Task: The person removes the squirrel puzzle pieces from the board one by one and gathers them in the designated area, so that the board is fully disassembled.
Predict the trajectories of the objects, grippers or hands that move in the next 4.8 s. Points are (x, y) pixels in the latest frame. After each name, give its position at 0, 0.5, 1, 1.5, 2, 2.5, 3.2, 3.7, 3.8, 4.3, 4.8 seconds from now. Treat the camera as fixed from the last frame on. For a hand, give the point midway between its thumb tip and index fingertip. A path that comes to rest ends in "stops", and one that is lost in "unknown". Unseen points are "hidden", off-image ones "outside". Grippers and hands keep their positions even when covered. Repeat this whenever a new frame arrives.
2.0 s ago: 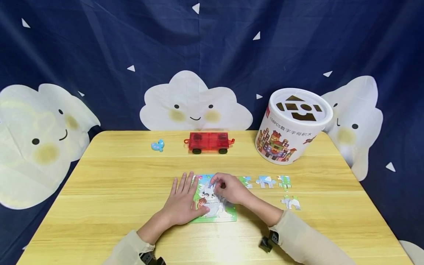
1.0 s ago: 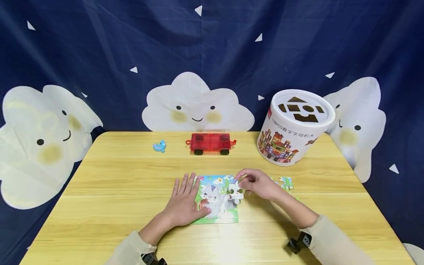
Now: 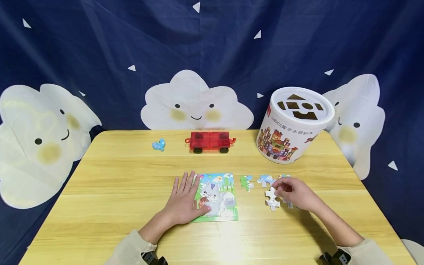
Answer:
green tree and squirrel cheek puzzle piece: (201, 196) (201, 196) (201, 196) (201, 196) (201, 196) (199, 196) (199, 195) (199, 193) (201, 192) (225, 190) (247, 196)
right hand: (274, 192) (266, 187) (237, 186) (207, 191) (203, 192) (202, 195) (202, 193) (203, 190) (205, 188) (230, 188) (250, 194)

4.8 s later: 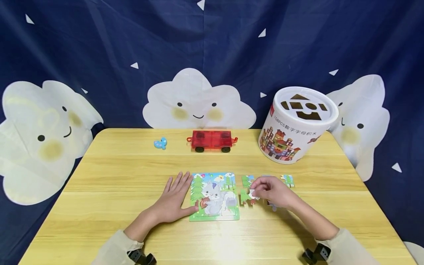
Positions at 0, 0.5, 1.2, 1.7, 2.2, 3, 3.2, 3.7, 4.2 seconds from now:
right hand: (251, 194) (257, 196) (241, 194) (228, 197) (227, 201) (227, 201) (227, 201) (227, 201) (233, 197)

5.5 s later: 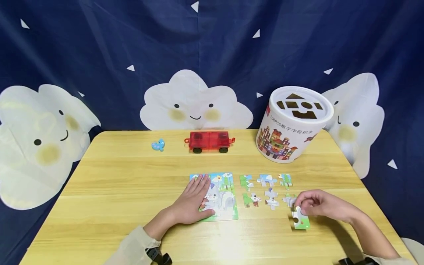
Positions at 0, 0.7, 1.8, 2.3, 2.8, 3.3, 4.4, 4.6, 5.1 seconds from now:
gray squirrel body puzzle piece: (215, 208) (215, 208) (215, 208) (215, 208) (212, 210) (213, 209) (252, 204) (265, 207) (277, 221)
right hand: (300, 212) (302, 212) (229, 204) (221, 204) (221, 210) (221, 211) (263, 206) (277, 209) (287, 221)

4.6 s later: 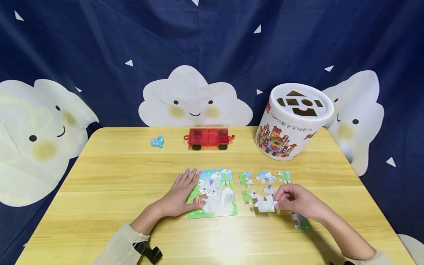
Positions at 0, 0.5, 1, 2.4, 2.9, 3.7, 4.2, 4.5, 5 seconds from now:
gray squirrel body puzzle piece: (265, 205) (277, 218) stops
green corner puzzle piece with tree trunk: (199, 209) (199, 209) (199, 209) (199, 209) (199, 209) (198, 205) (197, 205) (197, 204) (217, 203)
left hand: (200, 190) (200, 190) (199, 190) (198, 188) (192, 195) unknown
right hand: (276, 207) (286, 218) (284, 216) (219, 202) (206, 200) (201, 206) (201, 204) (201, 203) (220, 200)

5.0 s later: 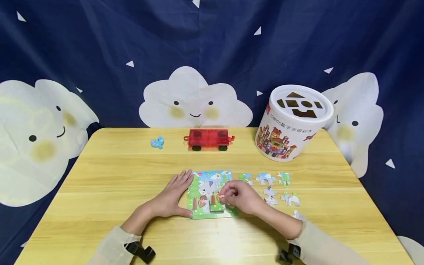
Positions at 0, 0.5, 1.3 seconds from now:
green corner puzzle piece with tree trunk: (217, 203) (244, 207) (253, 218)
right hand: (220, 200) (249, 206) (257, 216)

